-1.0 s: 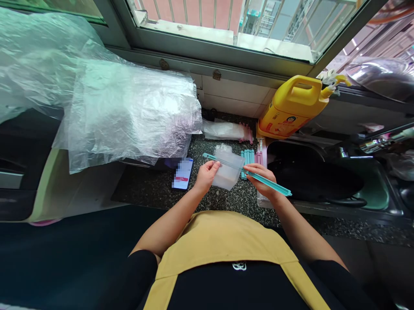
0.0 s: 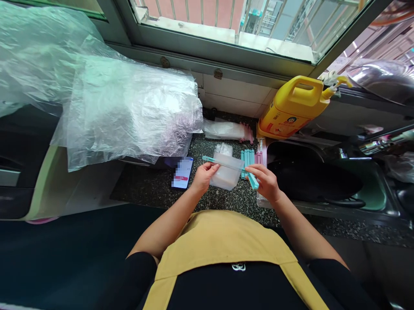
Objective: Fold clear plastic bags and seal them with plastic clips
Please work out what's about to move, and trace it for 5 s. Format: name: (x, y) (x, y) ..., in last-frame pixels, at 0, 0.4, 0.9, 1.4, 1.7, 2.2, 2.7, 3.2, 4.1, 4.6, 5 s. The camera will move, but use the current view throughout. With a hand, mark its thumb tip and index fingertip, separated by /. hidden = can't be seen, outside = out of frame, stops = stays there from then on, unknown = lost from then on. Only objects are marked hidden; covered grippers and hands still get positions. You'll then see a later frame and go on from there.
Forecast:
teal sealing clip: (243, 171) (235, 172) (228, 171) (225, 167) (225, 166) (225, 165) (224, 164) (228, 172) stops
folded clear plastic bag: (226, 171) (227, 172) (227, 172) (226, 173) (227, 173) (226, 172) (226, 171) (227, 177) (223, 180) stops
left hand: (220, 164)/(218, 166) (221, 165)/(219, 164) (223, 167)/(219, 165) (223, 168)/(217, 166) (225, 167)/(220, 165) (226, 168)/(221, 168) (223, 165)/(221, 166) (229, 171)/(226, 172) (229, 168)/(226, 171) stops
right hand: (248, 176)/(243, 170) (248, 173)/(240, 163) (247, 174)/(240, 165) (246, 173)/(238, 167) (246, 173)/(239, 166) (246, 172)/(239, 165) (244, 173)/(238, 168) (235, 174)/(233, 166) (225, 175)/(227, 177) stops

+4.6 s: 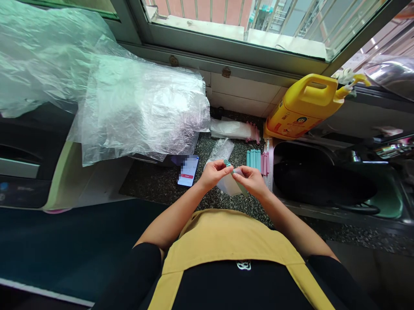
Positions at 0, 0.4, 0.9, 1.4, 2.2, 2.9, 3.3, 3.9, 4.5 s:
teal sealing clip: (234, 174) (235, 174) (235, 174) (235, 173) (235, 171) (242, 164) (256, 149) (299, 116) (264, 110)
folded clear plastic bag: (228, 180) (229, 180) (229, 180) (229, 180) (230, 180) (235, 176) (248, 172) (272, 154) (260, 153)
left hand: (235, 169)/(231, 171) (236, 168)/(231, 171) (236, 168)/(231, 171) (237, 169)/(231, 172) (235, 168)/(231, 172) (223, 168)/(229, 164) (237, 176)/(232, 178) (234, 171)/(229, 177) (288, 128)/(278, 124)
right hand: (231, 174)/(232, 177) (232, 174)/(232, 177) (232, 174)/(232, 177) (232, 173)/(233, 176) (234, 172)/(235, 176) (243, 168)/(243, 170) (257, 154)/(255, 155) (299, 122)/(295, 120) (276, 116)/(279, 108)

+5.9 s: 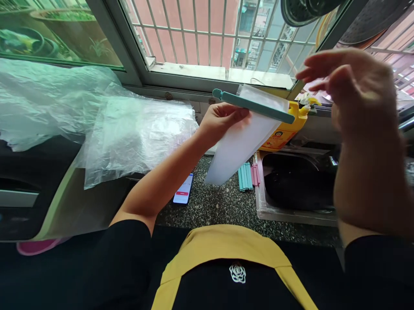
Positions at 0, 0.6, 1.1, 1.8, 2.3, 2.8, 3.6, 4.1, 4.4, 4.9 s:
teal sealing clip: (254, 107) (270, 108) (332, 69) (251, 138) (243, 148) (243, 147) hidden hidden hidden hidden
folded clear plastic bag: (239, 142) (248, 135) (287, 98) (229, 140) (225, 147) (225, 145) (206, 145) stops
left hand: (246, 107)/(248, 113) (263, 113)/(262, 115) (228, 117)/(233, 119) (211, 133)/(209, 135) (211, 141)/(209, 143) (213, 138)/(209, 136) (159, 125)/(162, 125) (135, 132)/(134, 128) (152, 126)/(148, 118) (164, 131)/(162, 129)
right hand: (312, 84)/(294, 73) (275, 109)/(279, 108) (331, 77)/(332, 81) (252, 139)/(251, 140) (244, 148)/(243, 149) (246, 148)/(245, 147) (195, 129)/(196, 132) (184, 128)/(189, 130) (177, 110)/(185, 113) (183, 119)/(184, 121)

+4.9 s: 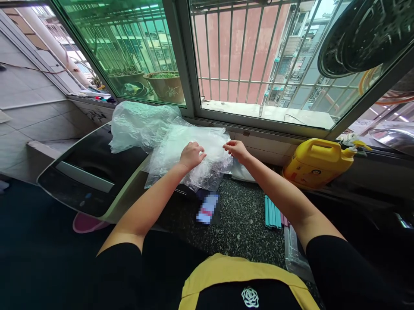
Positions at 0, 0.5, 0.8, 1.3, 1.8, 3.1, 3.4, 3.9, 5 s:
thin clear plastic bag: hidden hidden hidden (196, 161) (199, 154) (315, 204) (304, 211) (289, 209) (306, 202)
left hand: (206, 154)/(204, 152) (201, 151)/(200, 155) (205, 151)/(202, 154) (186, 140)/(184, 141) (188, 128)/(184, 129) (280, 182)/(270, 179) (294, 195)/(284, 192) (282, 195)/(275, 195) (239, 196)/(243, 194)
right hand: (223, 146)/(223, 148) (218, 147)/(216, 139) (218, 144)/(213, 144) (214, 143)/(208, 145) (224, 141)/(220, 142) (366, 230)/(382, 220) (340, 198)/(339, 186) (315, 186)/(316, 188) (345, 164)/(347, 168)

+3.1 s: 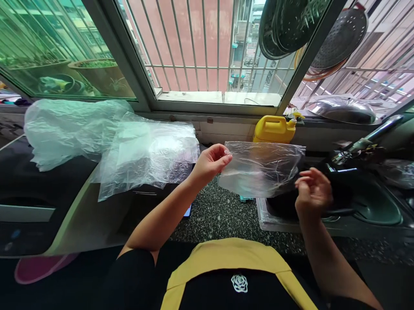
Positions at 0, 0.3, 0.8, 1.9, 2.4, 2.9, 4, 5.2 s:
thin clear plastic bag: (262, 168) (254, 176) (244, 178) (261, 170) (257, 170) (244, 181) (260, 163) (243, 171)
left hand: (234, 156)/(226, 156) (245, 165)/(238, 165) (235, 168)/(233, 170) (207, 180)/(213, 179) (216, 176)/(215, 180) (209, 184)/(209, 186) (243, 159)/(241, 164) (229, 179)/(225, 181)
right hand: (301, 179)/(309, 168) (276, 157)/(275, 148) (258, 152)/(261, 155) (280, 130)/(282, 133) (276, 133)/(278, 136) (255, 153)/(256, 155) (269, 147)/(269, 148) (263, 157)/(263, 161)

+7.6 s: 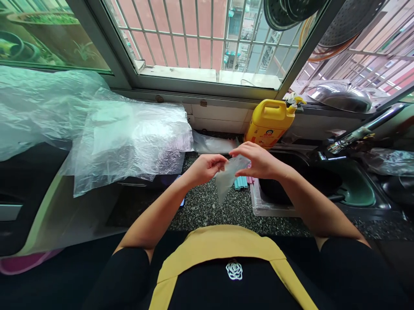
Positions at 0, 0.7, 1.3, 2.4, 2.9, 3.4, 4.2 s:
thin clear plastic bag: (229, 176) (227, 179) (224, 183) (227, 190) (225, 185) (225, 182) (231, 189)
left hand: (225, 164)/(228, 165) (231, 161)/(227, 164) (230, 167)/(228, 173) (235, 174)/(230, 175) (219, 164)/(216, 168) (212, 160)/(210, 165) (241, 174)/(234, 161)
right hand: (235, 170)/(232, 158) (235, 169)/(236, 156) (228, 169)/(232, 168) (229, 177)/(233, 179) (240, 176)/(244, 179) (246, 175)/(247, 171) (233, 172)/(239, 178)

